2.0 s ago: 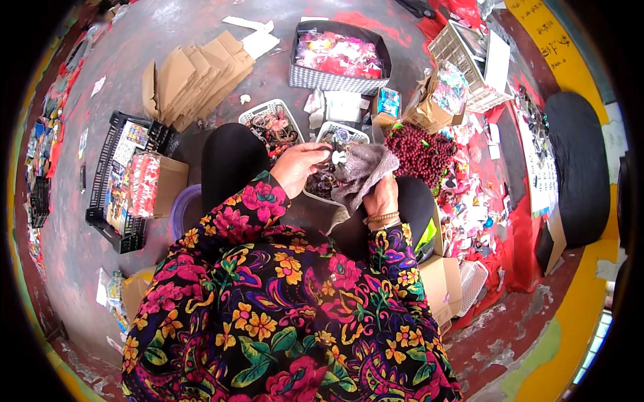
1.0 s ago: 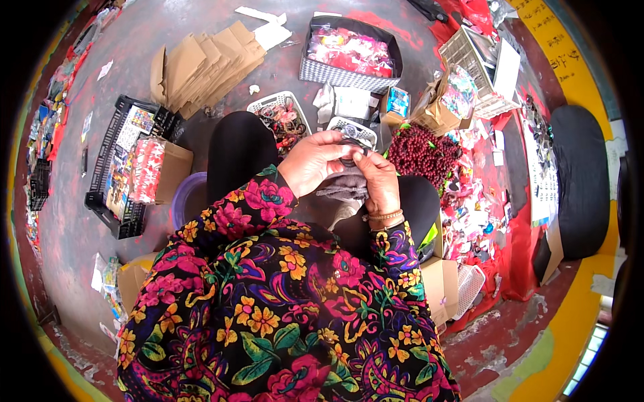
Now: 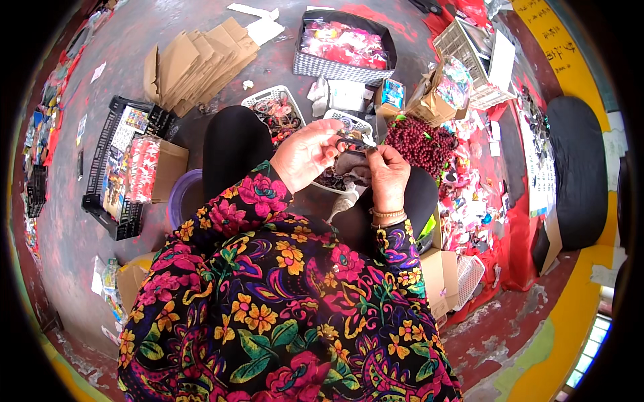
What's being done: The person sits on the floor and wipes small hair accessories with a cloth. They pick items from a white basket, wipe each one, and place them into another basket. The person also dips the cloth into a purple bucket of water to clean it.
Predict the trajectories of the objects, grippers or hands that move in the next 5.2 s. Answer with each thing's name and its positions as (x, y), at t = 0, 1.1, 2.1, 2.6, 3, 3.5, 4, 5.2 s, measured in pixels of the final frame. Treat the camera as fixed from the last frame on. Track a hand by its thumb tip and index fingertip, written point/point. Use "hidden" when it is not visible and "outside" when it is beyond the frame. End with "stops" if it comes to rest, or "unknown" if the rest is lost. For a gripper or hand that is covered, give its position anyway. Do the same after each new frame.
grey-mauve cloth: (353, 170) (356, 180) (367, 151) (343, 180) (352, 192) (360, 174) (378, 187) (470, 286)
dark hair tie with white flower: (353, 145) (349, 157) (331, 138) (338, 165) (348, 176) (338, 155) (326, 180) hidden
left hand: (328, 131)/(341, 125) (343, 159)/(349, 149) (328, 144)/(331, 141) (339, 176)/(340, 177) (341, 179)/(343, 176) (336, 160)/(338, 162) (320, 185)/(322, 182) (308, 193)/(303, 192)
right hand: (370, 149)/(368, 156) (362, 163)/(361, 154) (382, 169)/(381, 145) (346, 166)/(345, 153) (381, 151)/(369, 149) (372, 161)/(378, 150) (397, 159)/(393, 156) unknown

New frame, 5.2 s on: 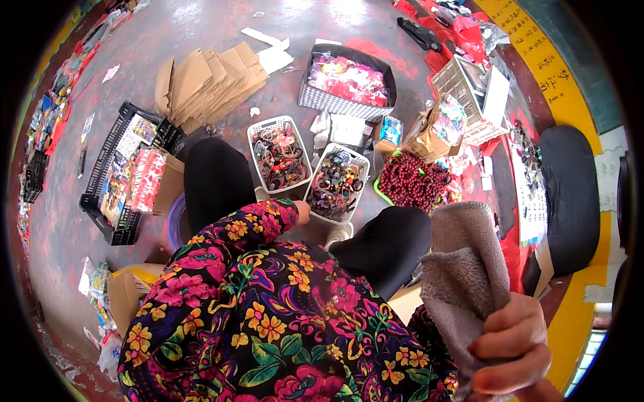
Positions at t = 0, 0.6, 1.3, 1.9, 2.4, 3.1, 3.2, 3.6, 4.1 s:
grey-mauve cloth: (465, 279) (430, 357) (398, 339) (410, 299) (359, 269) (357, 184) (355, 184) (344, 182) (341, 166)
left hand: (309, 221)/(304, 220) (312, 218)/(310, 217) (304, 221)/(301, 219) (304, 226)/(301, 224) (306, 229)/(303, 226) (320, 163)/(324, 169) (328, 160)/(335, 160) (327, 150)/(332, 153) (345, 165)/(350, 161)
right hand: (469, 394)/outside outside unknown

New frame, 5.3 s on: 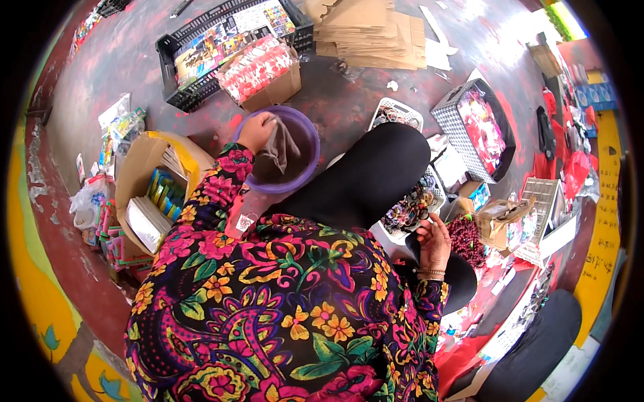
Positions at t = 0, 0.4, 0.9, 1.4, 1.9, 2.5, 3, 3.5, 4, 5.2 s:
grey-mauve cloth: (281, 144) (270, 153) (287, 165) (277, 165) (280, 157) (282, 157) (282, 162) (279, 158) (285, 155) (280, 152)
left hand: (276, 121)/(275, 113) (289, 168)/(271, 143) (279, 160)/(283, 156) (287, 153)/(287, 156) (282, 150)/(279, 148) (281, 150)/(277, 147) (283, 157)/(281, 155) (279, 137)/(278, 146) (281, 139)/(284, 144) (284, 157)/(270, 140)
right hand: (435, 223)/(431, 214) (432, 238)/(427, 231) (429, 227)/(424, 222) (432, 221)/(426, 213) (435, 226)/(429, 219) (432, 226)/(427, 220) (432, 225)/(426, 220) (433, 227)/(427, 220) (437, 230)/(431, 224) (425, 244)/(419, 241)

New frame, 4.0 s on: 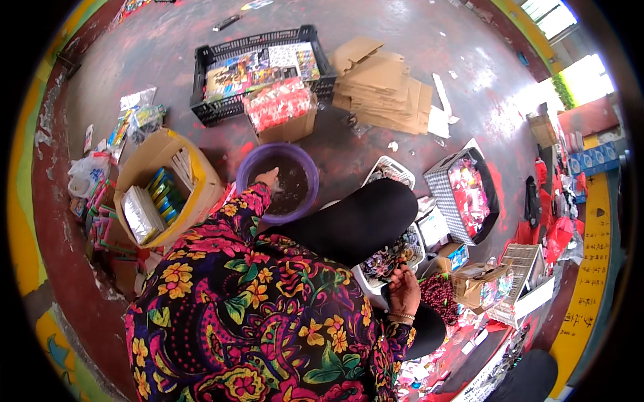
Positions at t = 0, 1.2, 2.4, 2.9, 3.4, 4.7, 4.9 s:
grey-mauve cloth: (276, 187) (272, 184) (271, 179) (270, 184) (271, 177) (258, 179) (252, 180)
left hand: (275, 171)/(277, 176) (275, 189)/(265, 170) (274, 179)/(272, 167) (276, 158)/(273, 168) (273, 160)/(275, 167) (263, 164)/(259, 170) (258, 167)/(254, 172)
right hand: (410, 273)/(405, 267) (397, 287)/(391, 284) (404, 269)/(398, 263) (405, 270)/(399, 264) (403, 270)/(397, 264) stops

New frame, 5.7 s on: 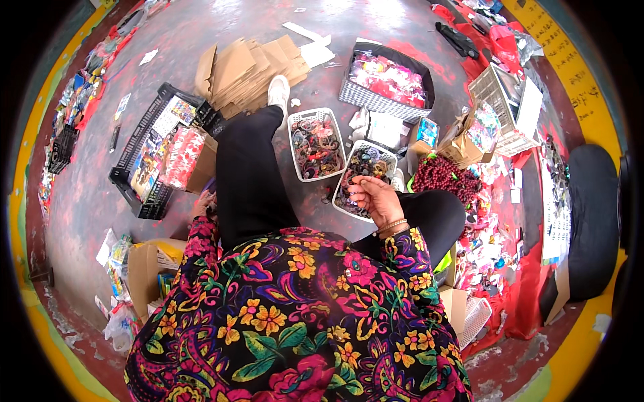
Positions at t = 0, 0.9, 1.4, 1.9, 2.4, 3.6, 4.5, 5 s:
grey-mauve cloth: hidden hidden (213, 196) (204, 189) (201, 195) (158, 192) (363, 179) (382, 181)
left hand: (212, 193)/(210, 191) (209, 188)/(210, 196) (203, 181)/(211, 185) (197, 182)/(195, 178) (181, 180)/(197, 190) (144, 192)/(157, 166) (358, 156)/(367, 158) (357, 190)/(369, 159)
right hand: (365, 181)/(356, 180) (361, 190)/(353, 190) (370, 196)/(362, 195) (365, 196)/(358, 196) (368, 194)/(361, 194) (368, 195)/(361, 196) (386, 169)/(379, 163) (381, 177)/(371, 169)

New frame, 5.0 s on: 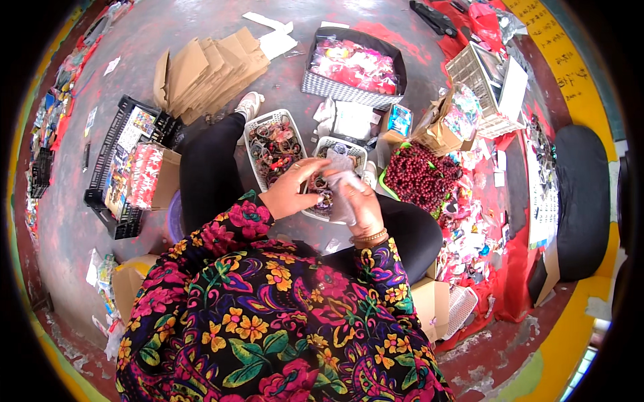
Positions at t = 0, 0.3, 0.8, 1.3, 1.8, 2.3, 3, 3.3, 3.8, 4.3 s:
grey-mauve cloth: (343, 189) (323, 217) (331, 167) (371, 192) (390, 181) (399, 178) (387, 183) (379, 182) (371, 188) (371, 192)
pink hair tie with ornament: hidden hidden hidden hidden hidden (284, 166) (288, 137) (324, 133) (349, 160) (348, 169)
left hand: (318, 198)/(329, 164) (304, 219)/(311, 203) (284, 169)/(282, 165) (351, 250)/(368, 245) (291, 203)/(290, 200) (286, 175)/(280, 164) (291, 142)/(292, 138) (318, 141)/(321, 135) (340, 156)/(348, 158) (350, 181)/(340, 165)
right hand: (341, 185)/(330, 176) (327, 195)/(317, 187) (379, 164)/(380, 155) (380, 175)/(369, 168) (382, 163)/(386, 158) (381, 160)/(390, 157) (362, 175)/(373, 159) (364, 168)/(367, 162) (344, 175)/(348, 158) (338, 186)/(345, 167)

